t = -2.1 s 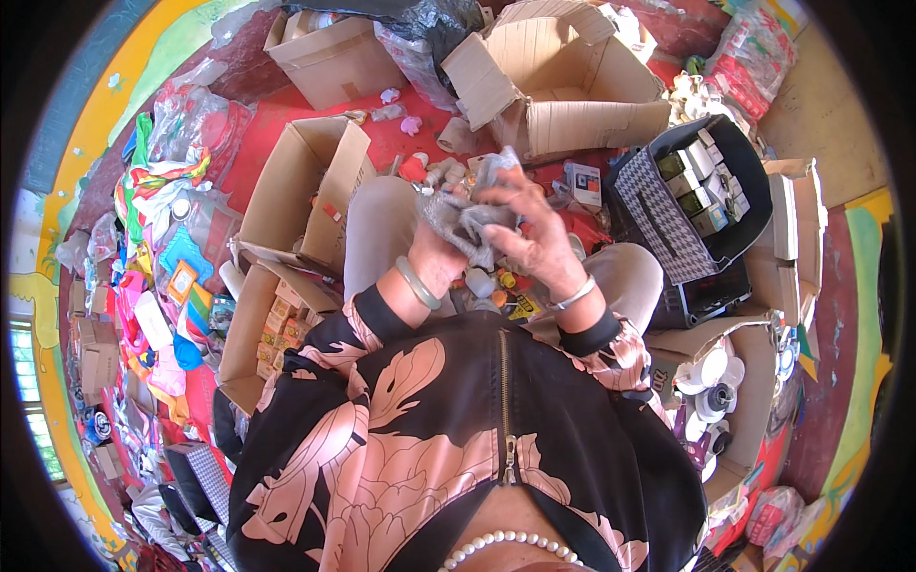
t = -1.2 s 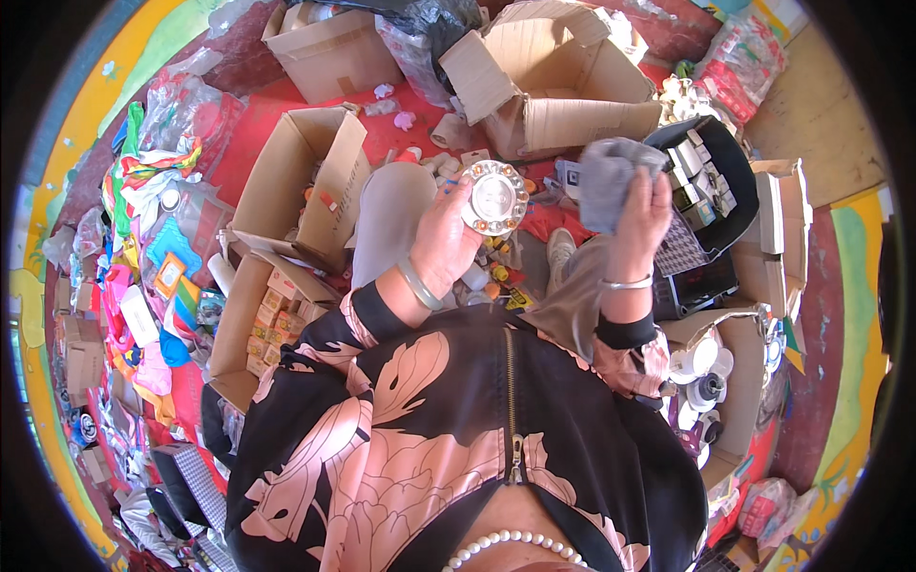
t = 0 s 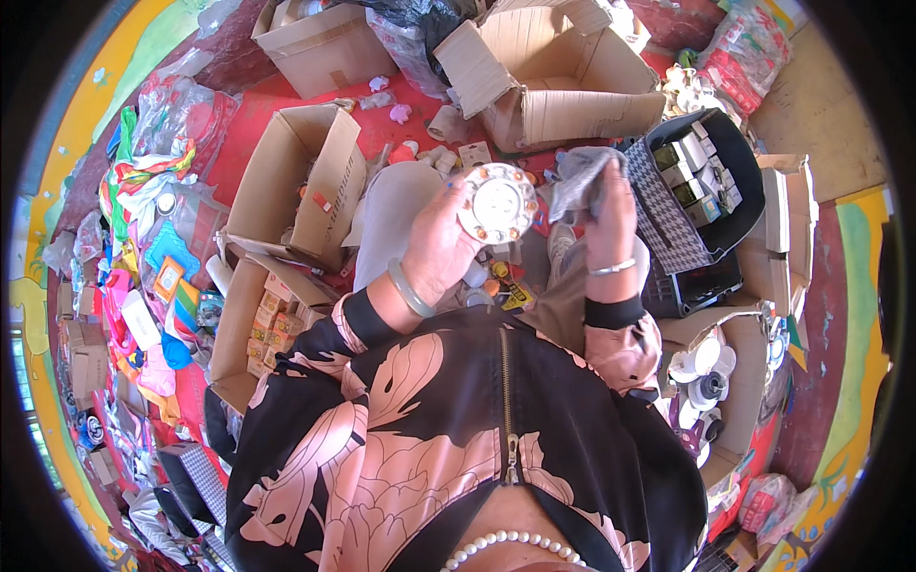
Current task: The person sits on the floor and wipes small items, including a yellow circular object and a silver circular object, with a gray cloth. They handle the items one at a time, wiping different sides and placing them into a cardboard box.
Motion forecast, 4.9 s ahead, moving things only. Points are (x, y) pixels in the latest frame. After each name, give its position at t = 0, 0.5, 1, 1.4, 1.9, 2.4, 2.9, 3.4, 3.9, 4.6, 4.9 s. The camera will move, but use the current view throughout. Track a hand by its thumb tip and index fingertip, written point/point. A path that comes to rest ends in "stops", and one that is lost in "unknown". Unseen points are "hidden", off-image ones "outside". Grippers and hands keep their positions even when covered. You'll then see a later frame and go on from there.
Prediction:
gray cloth: (581, 180) (513, 209) (510, 198) (521, 201) (563, 191) (516, 185) (597, 188) (578, 211) (564, 225) (547, 225) (539, 225)
round silver crystal light fixture: (497, 203) (490, 213) (489, 191) (497, 197) (508, 224) (494, 202) (500, 202) (394, 104) (220, 103) (285, 194) (302, 210)
left hand: (461, 179)/(495, 171) (473, 193)/(498, 180) (477, 190)/(495, 168) (482, 193)/(505, 177) (505, 209)/(513, 195) (493, 193)/(500, 173) (482, 194)/(492, 174) (360, 105)/(376, 90) (205, 121)/(204, 101) (277, 187)/(283, 186) (293, 210)/(294, 208)
right hand: (609, 163)/(594, 156) (515, 192)/(531, 168) (499, 212)/(528, 157) (528, 194)/(533, 165) (592, 173)/(585, 163) (520, 209)/(521, 181) (622, 184)/(615, 169) (607, 204)/(601, 195) (589, 210)/(582, 204) (556, 204)/(550, 202) (549, 200)/(542, 199)

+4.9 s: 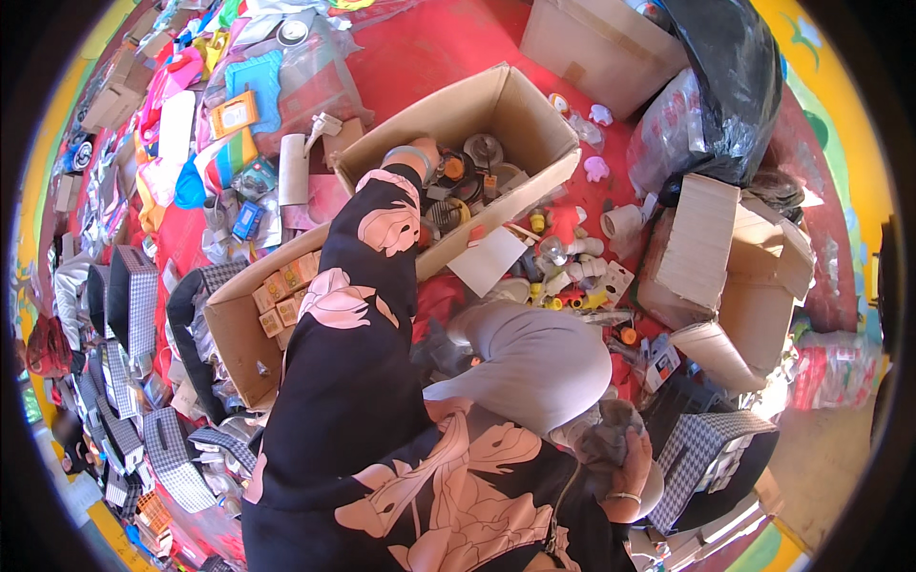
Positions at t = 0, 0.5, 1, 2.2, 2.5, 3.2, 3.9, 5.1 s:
gray cloth: (607, 435) (597, 437) (596, 438) (698, 457) (696, 468) (692, 459) (685, 466) (683, 479)
round silver crystal light fixture: (434, 166) (457, 161) hidden hidden hidden hidden hidden hidden
clear plastic packet with yellow label: hidden hidden hidden (533, 423) (533, 423) (533, 423) (533, 423) (664, 412)
left hand: (426, 160)/(428, 155) (449, 156)/(460, 149) (443, 174)/(453, 158) (546, 150)/(525, 135) (616, 324)/(613, 314) (483, 407)/(489, 413) (524, 380)/(530, 378) (637, 383)/(639, 387)
right hand: (632, 430)/(629, 418) (620, 431)/(617, 421) (617, 434)/(615, 422) (719, 472)/(722, 456) (712, 485)/(715, 470) (711, 472)/(714, 457) (705, 477)/(706, 464) (710, 488)/(709, 476)

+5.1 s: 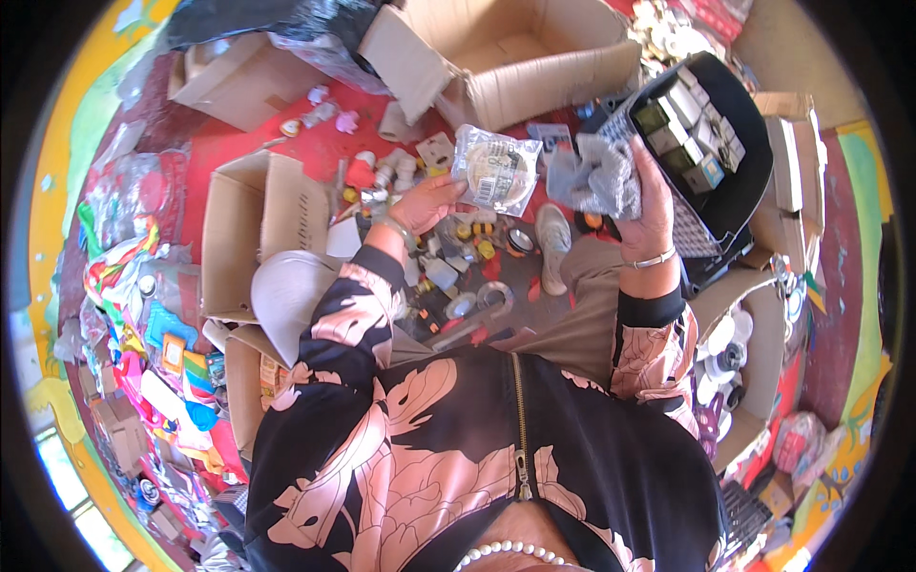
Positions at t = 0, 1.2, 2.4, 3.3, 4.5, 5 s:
gray cloth: (594, 177) (466, 259) (513, 250) (517, 270) (480, 317) (562, 306)
clear plastic packet with yellow label: (495, 169) (428, 218) hidden hidden hidden hidden
black downlight with silver face and yellow-orange back: (518, 240) hidden hidden (521, 242) (453, 252) (408, 313)
left hand: (460, 184)/(478, 182) (408, 238)/(409, 222) (183, 385)/(185, 373) (399, 156)/(417, 163) (393, 285)/(445, 217) (327, 306)/(420, 255)
right hand: (638, 144)/(615, 140) (478, 231)/(465, 215) (515, 200)/(507, 201) (520, 254)/(529, 256) (497, 254)/(484, 248) (612, 294)/(590, 273)

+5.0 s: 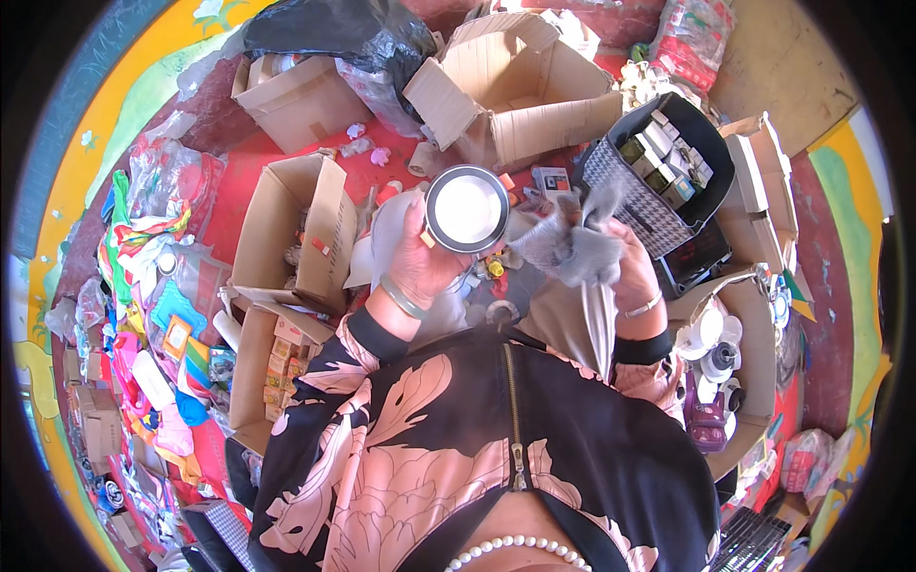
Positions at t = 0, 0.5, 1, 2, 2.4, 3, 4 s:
gray cloth: (570, 240) (533, 193) (518, 212) (511, 225) (526, 253) (535, 206) (483, 231)
black downlight with silver face and yellow-orange back: (467, 209) (498, 211) (492, 222) (494, 226) (503, 220) (491, 208) (488, 208)
left hand: (413, 190)/(477, 174) (468, 184)/(517, 180) (479, 197)/(497, 183) (489, 206)/(506, 194) (502, 212)/(512, 194) (470, 193)/(506, 184) (493, 215)/(523, 202)
right hand: (605, 224)/(587, 213) (568, 187)/(568, 161) (519, 234)/(506, 198) (518, 239)/(524, 216) (524, 221)/(508, 219) (547, 224)/(542, 195) (528, 241)/(500, 201)

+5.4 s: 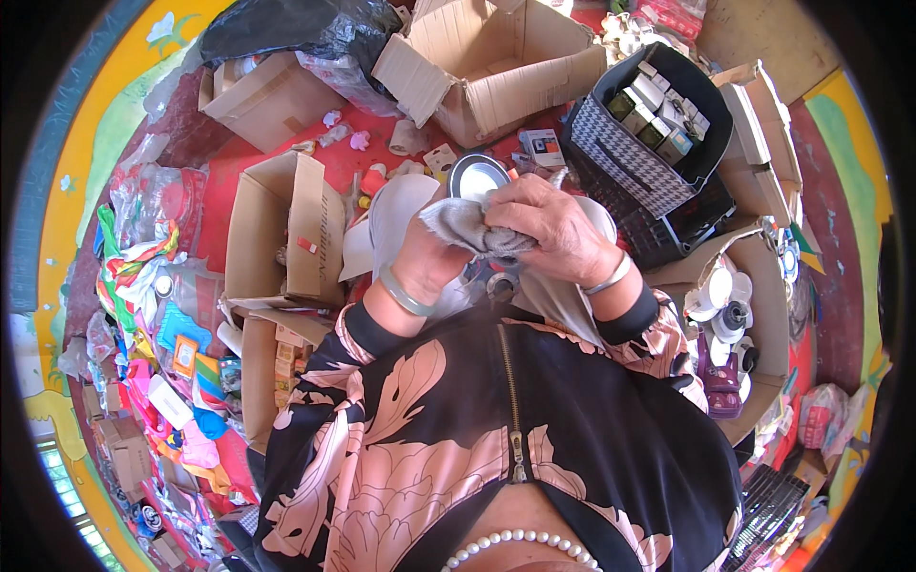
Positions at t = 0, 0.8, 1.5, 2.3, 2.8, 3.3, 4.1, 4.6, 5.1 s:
gray cloth: (472, 226) (483, 229) (534, 207) (554, 198) (536, 226) (562, 227) (539, 226) (580, 196) (538, 213)
black downlight with silver face and yellow-orange back: (478, 186) (465, 184) (491, 167) (514, 195) (506, 179) (515, 200) (490, 166) (466, 171) (492, 185)
left hand: (449, 187)/(479, 179) (435, 166)/(476, 157) (499, 199)/(475, 139) (517, 229)/(524, 181) (506, 209)/(496, 154) (514, 234)/(535, 203) (451, 174)/(465, 156) (417, 166)/(435, 150) (440, 179)/(462, 156)
right hand: (507, 235)/(495, 216) (493, 236)/(476, 209) (531, 180)/(523, 165) (539, 178)/(533, 173) (526, 205)/(522, 194) (548, 206)/(548, 187) (557, 193)/(536, 188) (608, 145)/(584, 145) (536, 202)/(524, 188)

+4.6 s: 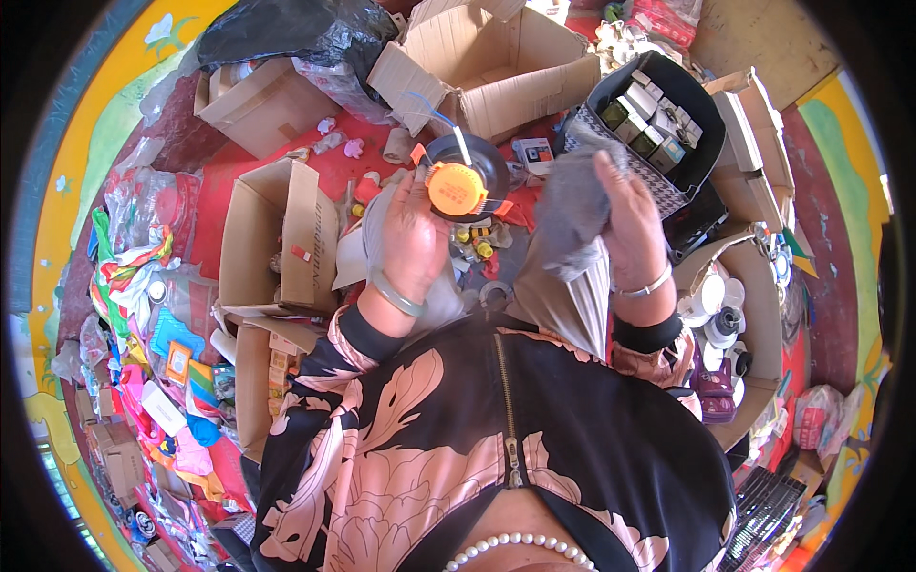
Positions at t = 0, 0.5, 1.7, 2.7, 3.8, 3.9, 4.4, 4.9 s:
gray cloth: (575, 207) (534, 223) (550, 196) (542, 219) (561, 189) (518, 206) (542, 205) (546, 227)
black downlight with silver face and yellow-orange back: (462, 182) (488, 196) (520, 238) (506, 232) (484, 247) (490, 251) (503, 212) (511, 204)
left hand: (414, 176)/(432, 160) (437, 190)/(459, 167) (500, 209)/(509, 213) (475, 197)/(499, 205) (481, 211)/(470, 210) (493, 217)/(484, 214) (461, 186)/(479, 182) (468, 210)/(482, 201)
right hand: (604, 156)/(580, 156) (532, 213)/(520, 199) (556, 220)/(537, 198) (544, 217)/(521, 200) (581, 183)/(560, 188) (518, 233)/(514, 225) (532, 189)/(518, 190) (552, 195)/(537, 192)

